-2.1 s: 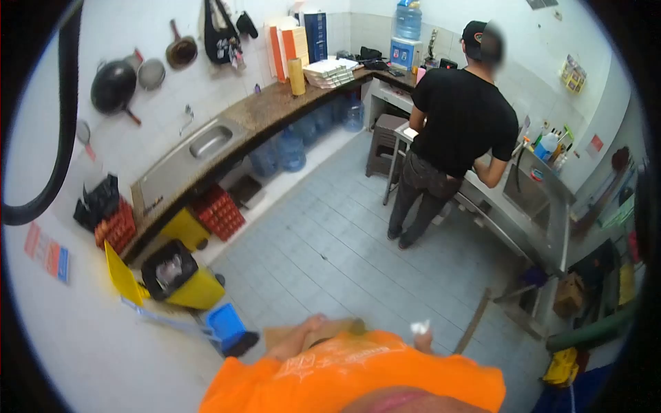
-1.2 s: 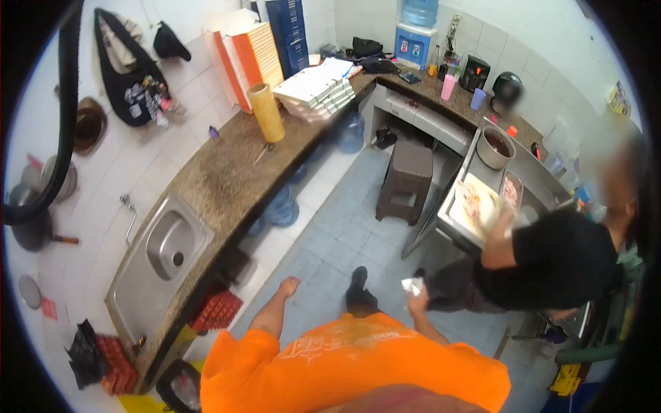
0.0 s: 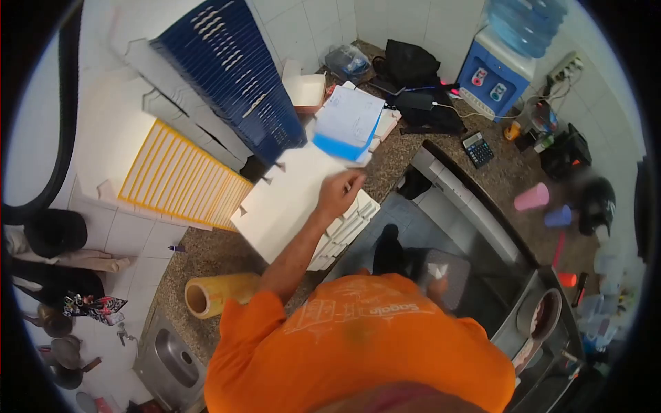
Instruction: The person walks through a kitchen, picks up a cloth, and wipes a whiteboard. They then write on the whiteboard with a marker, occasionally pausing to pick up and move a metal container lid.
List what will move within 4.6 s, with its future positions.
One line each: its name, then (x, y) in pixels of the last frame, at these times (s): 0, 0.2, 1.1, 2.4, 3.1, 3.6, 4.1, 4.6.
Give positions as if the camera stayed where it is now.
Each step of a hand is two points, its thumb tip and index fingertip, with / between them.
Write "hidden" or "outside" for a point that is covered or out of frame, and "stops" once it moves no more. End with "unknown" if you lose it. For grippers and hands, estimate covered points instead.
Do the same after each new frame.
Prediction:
crumpled white cloth: (438, 272) (445, 249) (454, 220) (453, 229) (462, 234) (458, 241) (459, 241) (450, 225)
open paper food box: (305, 90) (305, 90) (310, 66) (302, 78) stops
small black bag: (411, 63) (411, 63) (411, 63) (411, 63) (423, 66) (407, 39) (410, 65) (403, 64)
left hand: (361, 180)/(360, 178) (380, 144)/(378, 137) (298, 82)/(294, 80) (358, 59)/(336, 58) (432, 65)/(430, 60) (397, 23)/(393, 21) (404, 58)/(386, 51) (368, 122)/(364, 113)
right hand: (434, 279)/(443, 272) (444, 255)/(452, 249) (455, 222)/(458, 216) (454, 232)/(459, 227) (461, 235)/(466, 229) (459, 243)/(465, 237) (458, 246)/(465, 241) (451, 232)/(456, 225)

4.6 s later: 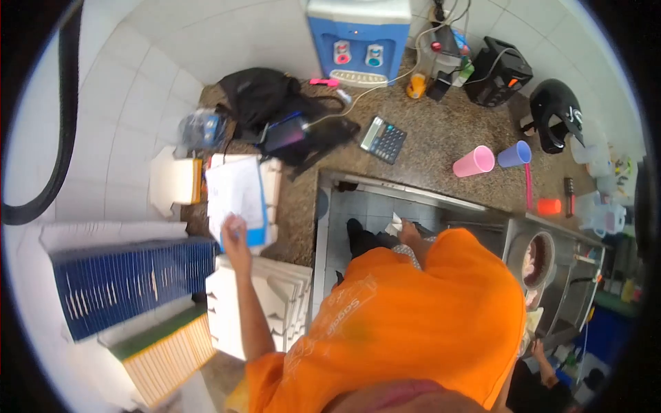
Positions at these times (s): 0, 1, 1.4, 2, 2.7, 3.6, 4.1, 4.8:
crumpled white cloth: (395, 225) (326, 351) (322, 410) outside outside outside outside outside
left hand: (242, 226)/(233, 216) outside (401, 409)/(405, 405) (418, 412)/(419, 409) outside outside outside outside
right hand: (399, 233)/(402, 220) (331, 354)/(322, 350) (322, 411)/(318, 410) outside outside outside outside outside

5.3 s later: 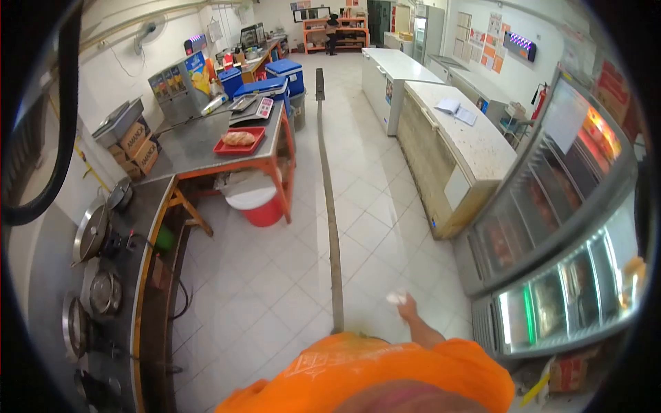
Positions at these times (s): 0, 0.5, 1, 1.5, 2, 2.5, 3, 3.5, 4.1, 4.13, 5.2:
crumpled white cloth: (396, 298) (390, 188) (381, 125) (374, 95) (369, 76) (373, 81) (358, 60) (359, 57) (352, 46) (350, 44) (336, 41)
left hand: (281, 376)/(278, 380) (335, 194)/(336, 194) (313, 188)/(310, 196) (348, 94)/(347, 97) (324, 113)/(323, 116) (337, 77)/(337, 80) (339, 20)/(336, 18) (333, 14)/(333, 12) (334, 13)/(334, 11) (333, 13)/(333, 11) (321, 12)/(321, 10)
right hand: (399, 302)/(403, 291) (424, 255)/(429, 253) (381, 126)/(383, 124) (401, 138)/(406, 139) (369, 77)/(370, 76) (372, 82)/(374, 82) (359, 60)/(360, 60) (359, 58)/(360, 57) (353, 46)/(353, 45) (351, 45)/(351, 44) (336, 41)/(337, 41)

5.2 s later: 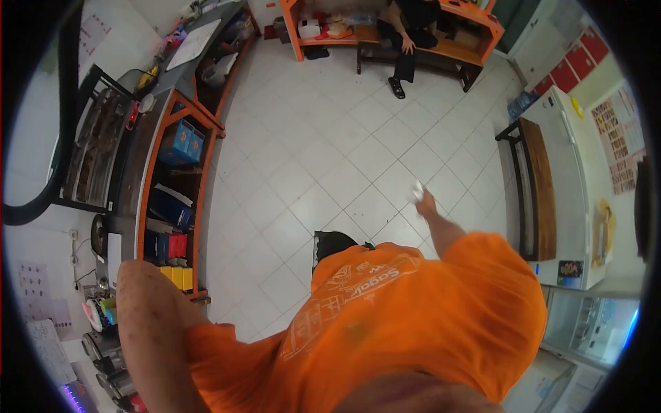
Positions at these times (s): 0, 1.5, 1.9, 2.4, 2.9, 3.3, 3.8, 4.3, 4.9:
crumpled white cloth: (417, 192) (244, 15) (224, 12) (210, 8) (189, 6) (187, 11) (193, 8) outside outside
right hand: (413, 200)/(420, 187) (251, 24)/(255, 22) (234, 20)/(234, 24) (215, 13)/(215, 14) (200, 19)/(199, 22) (195, 25)/(192, 27) (203, 8)/(201, 11) (196, 6)/(198, 6) outside

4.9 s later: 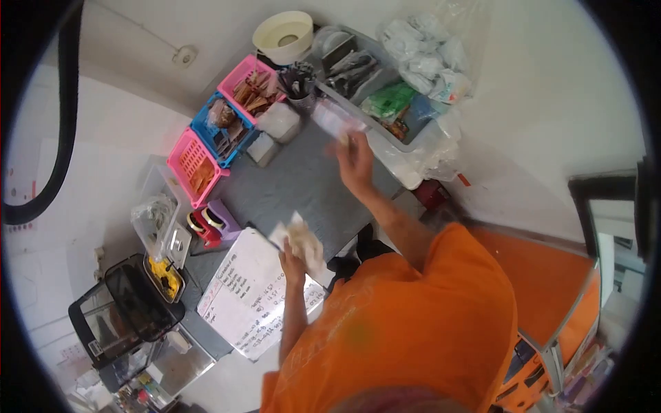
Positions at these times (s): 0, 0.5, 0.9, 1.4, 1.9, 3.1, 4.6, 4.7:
crumpled white cloth: (301, 243) (425, 119) (450, 131) (404, 238) hidden hidden hidden hidden
cream-colored marker: (345, 142) (442, 228) (457, 232) (308, 315) (203, 375) (232, 337) (223, 312) (223, 311)
black marker cap: hidden (428, 247) (438, 246) (298, 338) (233, 399) hidden hidden hidden
left hand: (297, 247)/(286, 237) (415, 122)/(410, 111) (420, 135)/(410, 112) (298, 330)/(304, 331) (228, 403)/(240, 400) (215, 332)/(209, 326) stops
right hand: (338, 144)/(343, 135) (439, 220)/(443, 215) (457, 212)/(455, 226) (294, 306)/(312, 316) (176, 362)/(190, 370) (223, 329)/(227, 323) (216, 308)/(220, 313) (216, 306)/(220, 312)

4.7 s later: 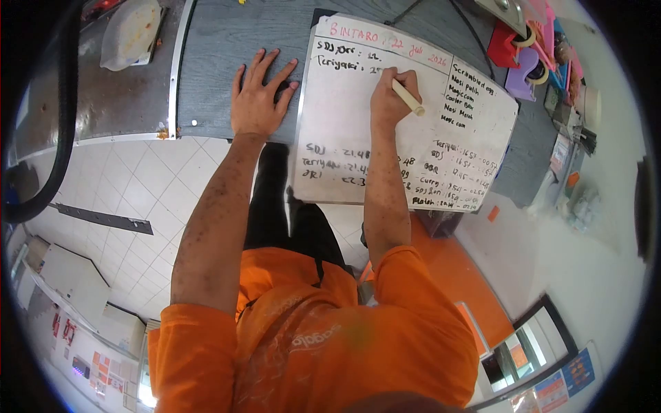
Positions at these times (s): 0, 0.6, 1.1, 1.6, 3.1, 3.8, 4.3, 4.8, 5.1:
cream-colored marker: (406, 96) (445, 112) (425, 104) (418, 98) (421, 88) (429, 93) (411, 89) (416, 92) (424, 96)
right hand: (394, 71)/(393, 86) (438, 84)/(435, 97) (410, 70)/(411, 86) (406, 70)/(408, 88) (404, 60)/(405, 73) (415, 68)/(418, 75) (398, 64)/(403, 75) (402, 65)/(407, 77) (410, 67)/(412, 81)

